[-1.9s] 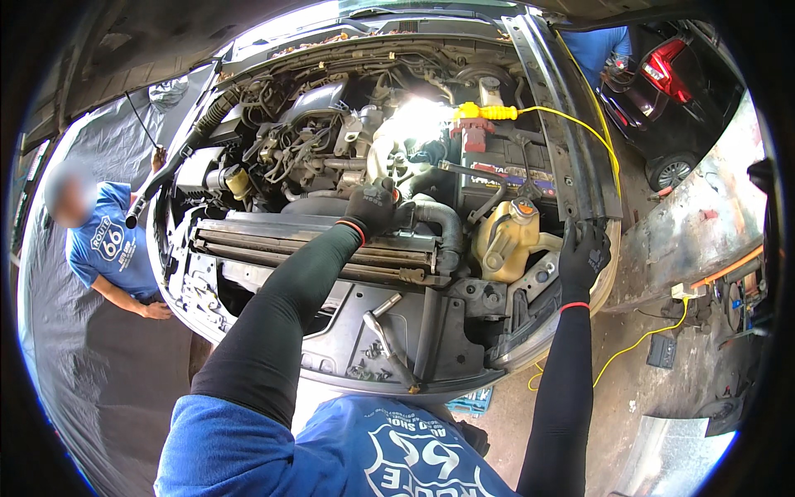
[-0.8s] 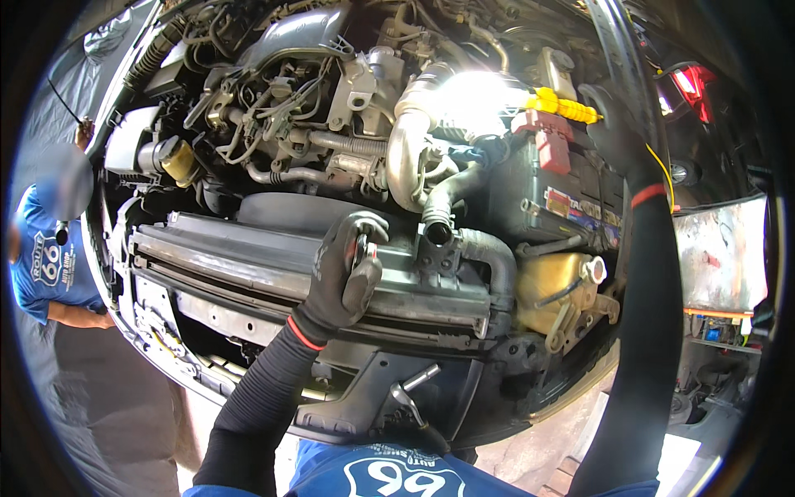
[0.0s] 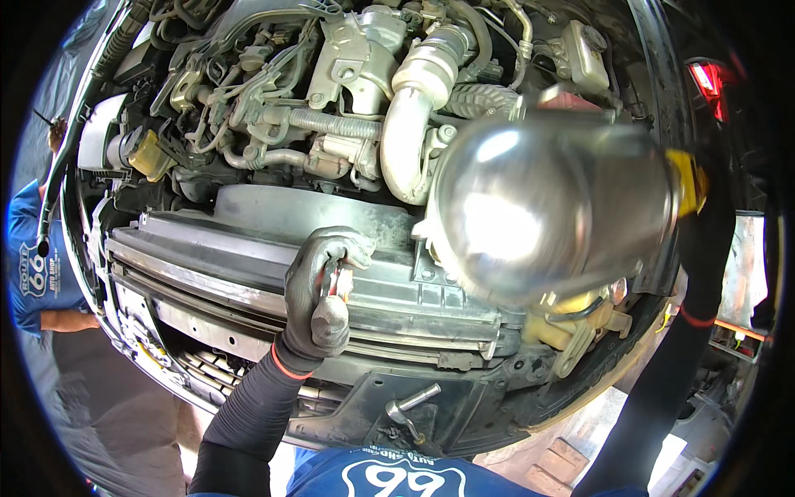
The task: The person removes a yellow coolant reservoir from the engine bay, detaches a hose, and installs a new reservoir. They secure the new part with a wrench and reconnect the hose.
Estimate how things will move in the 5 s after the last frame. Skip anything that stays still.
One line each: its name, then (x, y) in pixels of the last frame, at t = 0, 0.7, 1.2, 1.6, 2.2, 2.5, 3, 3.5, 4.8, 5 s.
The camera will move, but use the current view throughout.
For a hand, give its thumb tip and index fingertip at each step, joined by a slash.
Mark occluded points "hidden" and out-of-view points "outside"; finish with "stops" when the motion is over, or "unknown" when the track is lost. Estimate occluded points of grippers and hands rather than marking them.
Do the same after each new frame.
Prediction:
radiator cap with red underside: (337, 282) (339, 289) (342, 273) (344, 258) (392, 414) (440, 424) (430, 429) stops
yellow-handled work light: (596, 199) (602, 105) (579, 72) (558, 65) (581, 83) stops
left hand: (331, 296)/(351, 254) (344, 315)/(352, 263) (348, 284)/(357, 249) (360, 273)/(355, 238) (437, 443)/(400, 392) (452, 441)/(458, 409) (417, 454)/(405, 429) (266, 413)/(248, 405) (412, 210)/(400, 190) (312, 384)/(303, 369)
right hand: (681, 189)/(690, 153) (667, 176)/(670, 137) (633, 111)/(628, 93) (605, 105)/(607, 85) (628, 349)/(654, 333) (548, 398)/(569, 384) (550, 388)/(569, 376) (496, 413)/(519, 404) (558, 375)/(573, 364) (552, 385)/(566, 373)

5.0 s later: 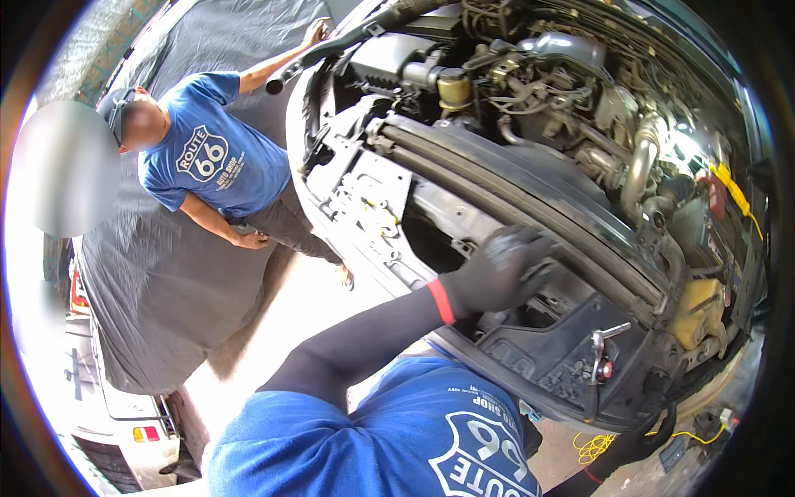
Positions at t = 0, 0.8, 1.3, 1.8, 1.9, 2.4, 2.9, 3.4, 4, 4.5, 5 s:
metal slip-joint pliers: (373, 205) (357, 181) (315, 215) (684, 197) (700, 185) (691, 193) (677, 206) (677, 213) (690, 190) (685, 196) (674, 152)
left hand: (541, 273)/(551, 249) (357, 183)/(357, 178) (290, 214)/(299, 205) (635, 114)/(664, 127) (698, 175)/(700, 149) (677, 195)/(688, 191) (662, 203)/(680, 197) (663, 208)/(679, 204) (665, 182)/(680, 179) (686, 203)/(692, 207) (676, 153)/(684, 160)
right hand: (661, 415)/(673, 407) (464, 324)/(483, 300) (378, 210)/(340, 223) (707, 184)/(699, 193) (713, 180)/(706, 189) (722, 185)/(718, 187) (706, 203)/(713, 200) (714, 230)/(716, 226) (728, 194)/(726, 190) (681, 220)/(682, 215) (656, 226)/(650, 220)

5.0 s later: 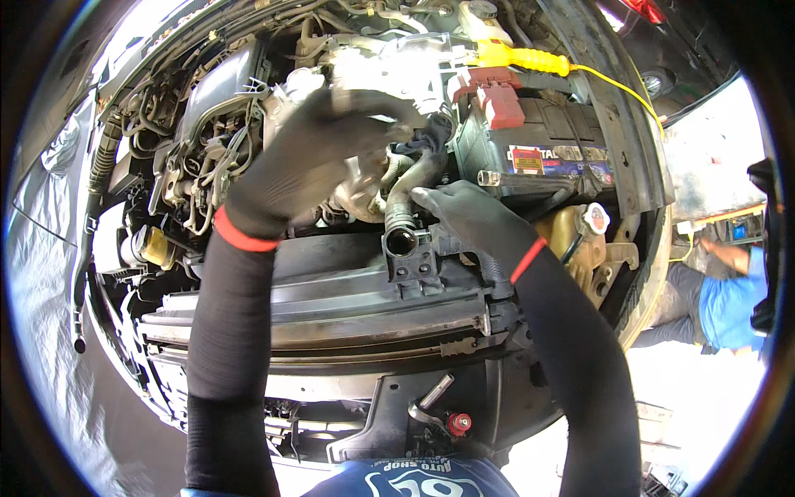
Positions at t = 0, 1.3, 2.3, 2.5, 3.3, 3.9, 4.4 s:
metal slip-joint pliers: (373, 143) (221, 332) (392, 215) (389, 214) (373, 163) (455, 173) (466, 188)
left hand: (378, 139)/(403, 125) (188, 323)/(203, 317) (396, 238)/(382, 238) (409, 236)/(389, 243) (376, 203)/(387, 205) (480, 156)/(491, 152) (491, 175)/(499, 176)
right hand: (431, 203)/(420, 198) (421, 215)/(411, 218) (436, 231)/(418, 226) (427, 236)/(418, 230) (473, 223)/(464, 208) (546, 159)/(555, 126) (524, 218)/(520, 191)

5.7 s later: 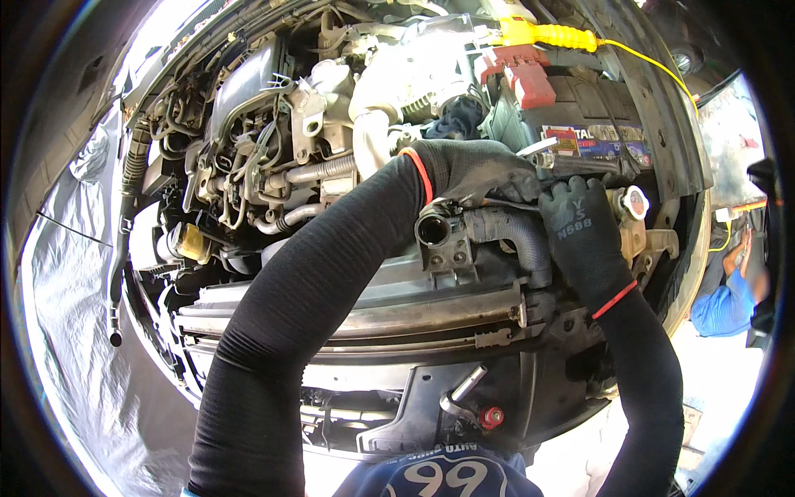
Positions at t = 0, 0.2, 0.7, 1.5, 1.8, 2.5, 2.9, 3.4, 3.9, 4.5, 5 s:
metal slip-joint pliers: (503, 184) (511, 185) (523, 195) (530, 199) (535, 183) (537, 181) (535, 180) (543, 166) (546, 180) (531, 174) (533, 170)
left hand: (503, 186)/(521, 192) (519, 197)/(516, 200) (529, 202)/(528, 199) (531, 204)/(526, 205) (533, 206)/(531, 212) (529, 180)/(536, 192) (527, 145)/(532, 181) (541, 196)/(533, 197) (512, 203)/(510, 198) (510, 195)/(515, 193) (498, 193)/(498, 193)
right hand: (552, 214)/(555, 209) (550, 213)/(553, 203) (545, 214)/(552, 210) (552, 220)/(558, 218) (557, 210)/(554, 193) (555, 199)/(563, 184) (544, 180)/(555, 161) (561, 143)/(553, 159) (576, 159)/(554, 174) (579, 170)/(583, 166) (556, 180)/(582, 167)

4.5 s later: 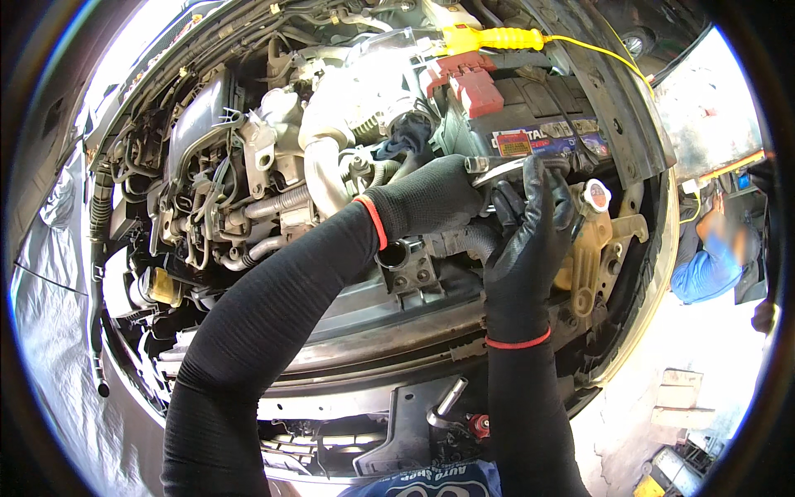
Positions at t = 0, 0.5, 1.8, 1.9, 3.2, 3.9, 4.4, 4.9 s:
metal slip-joint pliers: (487, 181) (488, 177) (498, 182) (498, 177) (495, 173) (479, 150) (400, 171) (412, 190)
left hand: (468, 204)/(473, 201) (457, 203)/(457, 203) (473, 213)/(465, 209) (473, 212)/(464, 208) (479, 213)/(470, 196) (442, 192)/(439, 196) (417, 180)/(435, 155) (412, 181)/(432, 172)
right hand: (533, 173)/(538, 166) (512, 184)/(538, 167) (517, 151)/(505, 164) (518, 152)/(507, 169) (521, 173)/(532, 131) (398, 123)/(471, 139) (416, 135)/(431, 129) (478, 144)/(485, 140)

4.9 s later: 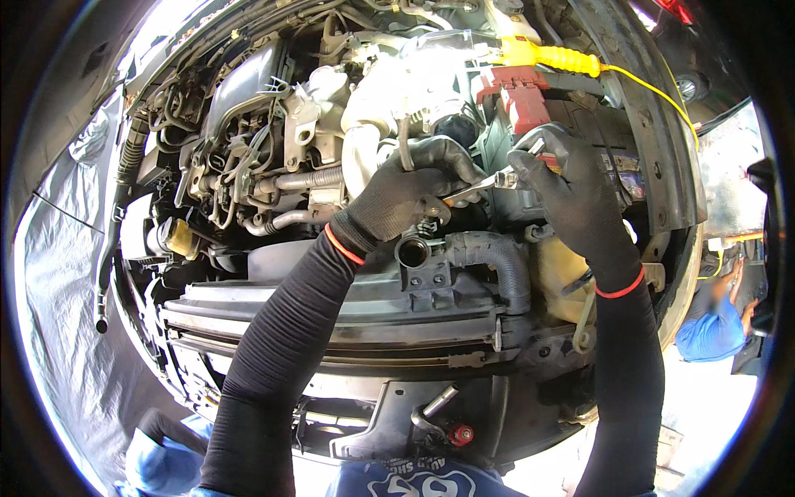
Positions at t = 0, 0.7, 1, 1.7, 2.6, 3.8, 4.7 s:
metal slip-joint pliers: (445, 193) (453, 193) (455, 193) (465, 198) (461, 191) (475, 194) (447, 193)
left hand: (447, 184)/(468, 179) (437, 82)/(507, 146) (465, 82)/(517, 136) (477, 85)/(511, 121) (433, 145)/(471, 108) (498, 169)/(528, 159) (453, 160)/(474, 151)
right hand: (518, 161)/(526, 158) (526, 162)/(542, 145) (524, 163)/(540, 137) (531, 163)/(547, 135) (544, 159)/(552, 145) (546, 168)/(556, 145) (517, 149)/(517, 119)

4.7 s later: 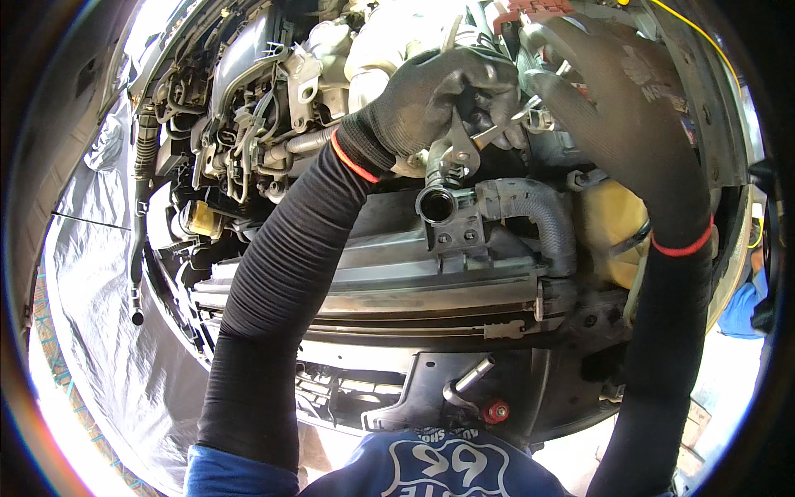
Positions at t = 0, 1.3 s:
metal slip-joint pliers: (470, 134) (485, 137)
left hand: (471, 94)/(496, 84) (523, 7)/(570, 25)
right hand: (548, 77)/(543, 41) (575, 90)/(561, 40)

